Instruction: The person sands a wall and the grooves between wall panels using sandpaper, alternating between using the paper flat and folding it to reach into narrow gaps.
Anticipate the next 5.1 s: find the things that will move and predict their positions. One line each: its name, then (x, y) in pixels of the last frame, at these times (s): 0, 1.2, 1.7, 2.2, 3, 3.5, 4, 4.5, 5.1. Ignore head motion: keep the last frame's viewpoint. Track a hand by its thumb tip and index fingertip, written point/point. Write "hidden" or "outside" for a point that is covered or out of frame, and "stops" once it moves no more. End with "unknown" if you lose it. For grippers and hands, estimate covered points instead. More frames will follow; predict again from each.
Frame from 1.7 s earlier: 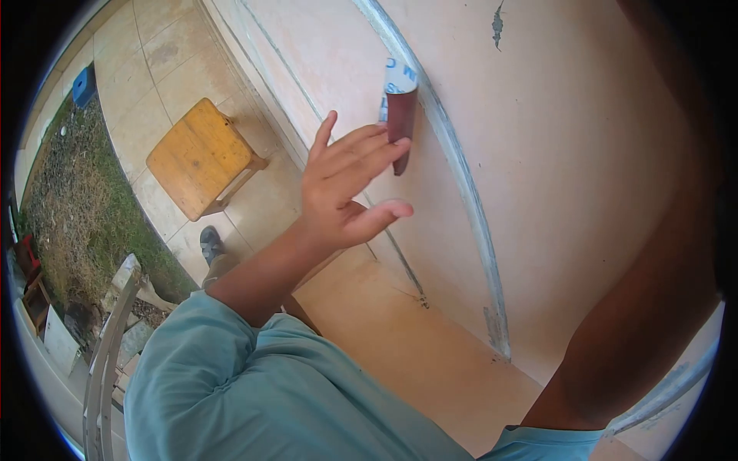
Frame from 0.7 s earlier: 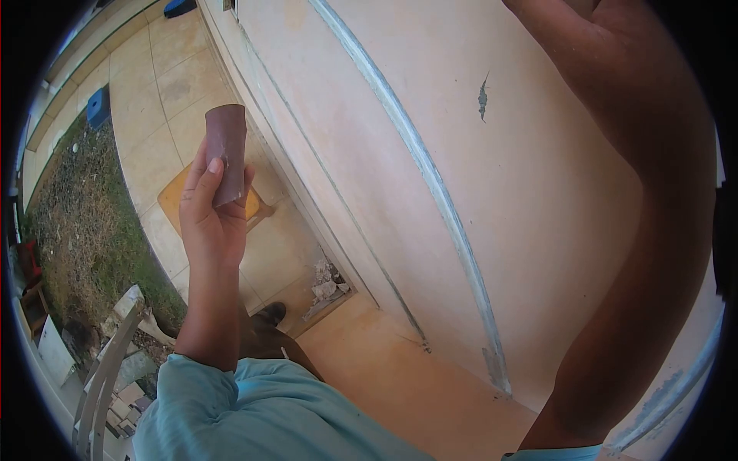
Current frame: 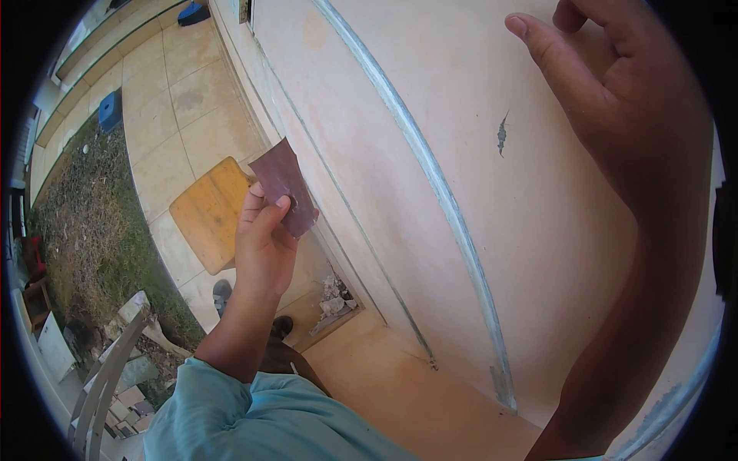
maroon sandpaper with blue-printed white backing: (286, 188) (391, 118) (350, 55) (334, 36) (358, 71) (284, 56) (238, 6) outside outside
left hand: (279, 198)/(278, 176) (450, 192)/(405, 126) (443, 139)/(362, 62) (404, 153)/(346, 47) (335, 88)/(358, 61) (274, 44)/(278, 44) outside outside outside
right hand: (601, 114)/(584, 65) (583, 67)/(552, 15) (573, 69)/(548, 16) (564, 78)/(543, 19) (564, 77)/(539, 21) (569, 72)/(538, 15) (557, 51)/(562, 9) (566, 68)/(586, 35) (569, 80)/(596, 46)

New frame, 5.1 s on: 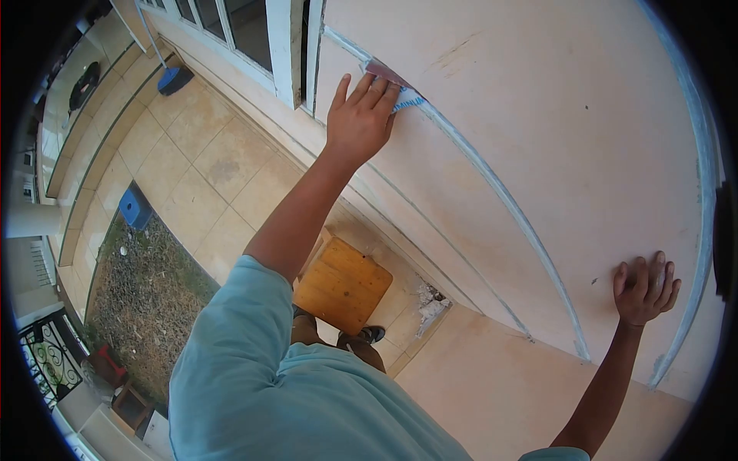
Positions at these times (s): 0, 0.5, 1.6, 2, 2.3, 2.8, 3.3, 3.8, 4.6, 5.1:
maroon sandpaper with blue-printed white backing: (392, 86) (413, 104) (493, 195) (539, 268) (535, 265) (539, 263) (499, 320) (488, 355) (567, 316) (571, 330)
left hand: (382, 99)/(387, 78) (414, 129)/(422, 108) (484, 210)/(503, 202) (527, 274)/(545, 273) (526, 274)/(542, 272) (534, 273)/(547, 270) (505, 322)/(508, 312) (502, 347)/(520, 326) (630, 266)/(655, 281) (635, 268)/(657, 285)
right hand: (627, 262)/(644, 257) (628, 261)/(644, 256) (630, 257)/(639, 252) (639, 270)/(639, 260) (641, 266)/(644, 256) (641, 267)/(643, 257) (628, 258)/(636, 258) (480, 358)/(491, 338) (556, 320)/(570, 314) (559, 331)/(570, 328)

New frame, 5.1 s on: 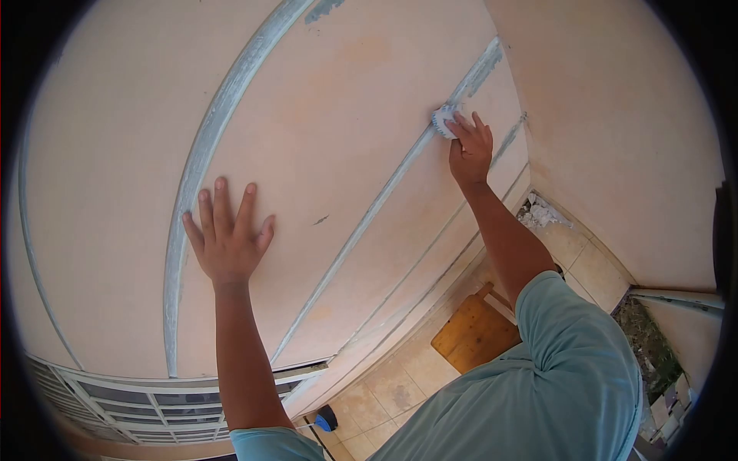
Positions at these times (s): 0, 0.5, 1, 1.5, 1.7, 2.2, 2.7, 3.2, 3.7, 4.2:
maroon sandpaper with blue-printed white backing: (447, 121) (462, 108) (483, 99) (414, 164) (411, 171) (422, 147) (403, 178) (398, 170) (401, 188) (399, 183)
left hand: (267, 212)/(250, 182) (290, 195)/(263, 162) stops
right hand: (456, 138)/(444, 126) (470, 125)/(464, 121) (475, 120)/(467, 106) (414, 178)/(408, 172) (403, 188)/(404, 186) (417, 168)/(418, 163) (401, 201)/(402, 195) (404, 183)/(405, 180) (409, 201)/(399, 198) (410, 188)/(404, 186)

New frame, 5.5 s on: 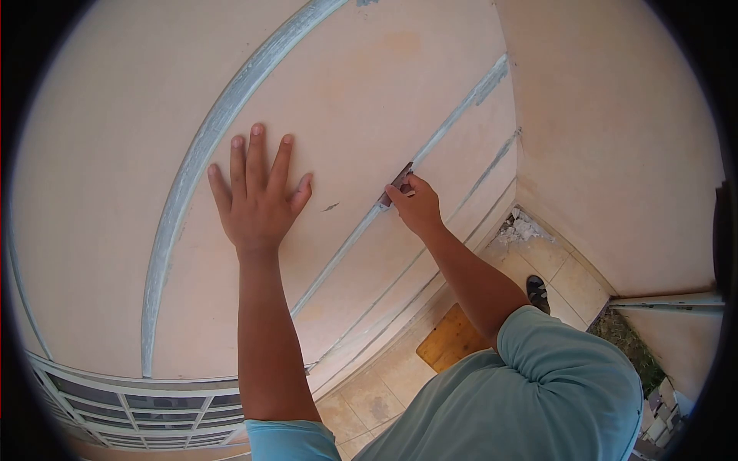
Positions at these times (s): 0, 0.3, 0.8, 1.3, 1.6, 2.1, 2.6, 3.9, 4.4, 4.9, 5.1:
maroon sandpaper with blue-printed white backing: (395, 187) (394, 190) (415, 164) (421, 157) (443, 131) (445, 141) (484, 87) (455, 120) (438, 140) (464, 114) (489, 84)
right hand: (393, 186)/(399, 186) (394, 187)/(402, 193) (408, 166)/(413, 170) (422, 155)/(424, 162) (444, 128)/(444, 136) (455, 129)/(454, 136) (484, 85)/(482, 92) (458, 117)/(462, 122) (441, 135)/(445, 139) (465, 112)/(466, 117) (489, 79)/(490, 81)

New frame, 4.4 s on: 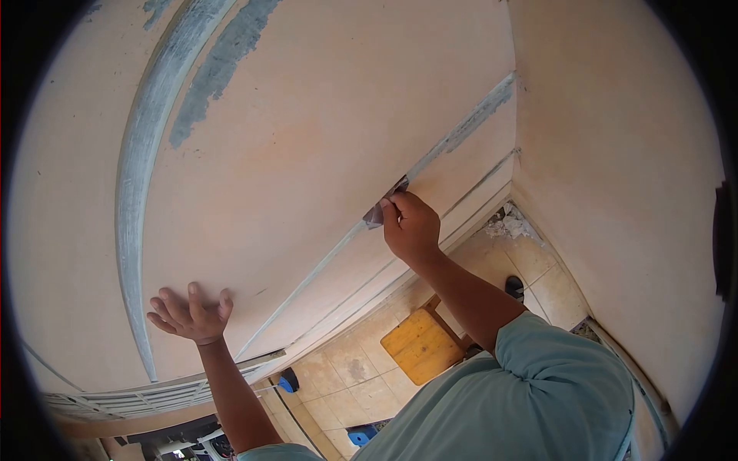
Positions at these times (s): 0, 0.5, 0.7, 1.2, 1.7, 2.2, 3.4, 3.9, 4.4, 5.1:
maroon sandpaper with blue-printed white backing: (384, 204) (432, 158) (481, 109) (441, 150) (486, 107) (469, 122) (480, 283) (520, 282) (530, 294) (510, 290)
right hand: (390, 197)/(395, 202) (432, 157)/(434, 162) (482, 104)/(485, 103) (452, 139)/(455, 144) (479, 112)/(479, 116) (468, 118)/(472, 122) (480, 273)/(479, 284) (520, 288)/(525, 285) (530, 294)/(533, 289) (509, 287)/(518, 290)

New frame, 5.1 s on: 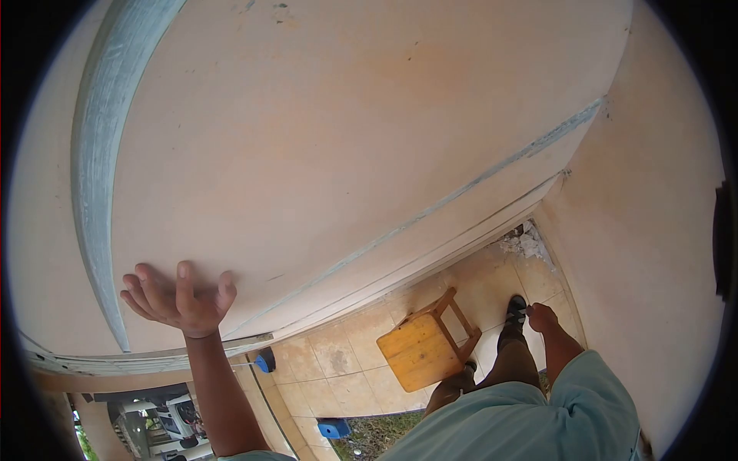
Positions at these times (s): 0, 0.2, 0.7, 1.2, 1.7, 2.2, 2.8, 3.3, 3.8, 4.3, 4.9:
maroon sandpaper with blue-printed white backing: (525, 311) (522, 311) (523, 305) (529, 309) (532, 315) (515, 327) (490, 232) (504, 169) (459, 191) (553, 143) (579, 120)
right hand: (526, 309)/(532, 313) (524, 310)/(530, 314) (523, 311)/(527, 304) (525, 302)/(531, 306) (525, 305)/(532, 307) (518, 324)/(518, 314) (504, 237)/(505, 239) (497, 187)/(490, 182) (470, 202)/(465, 198) (532, 163)/(530, 158) (571, 143)/(568, 137)

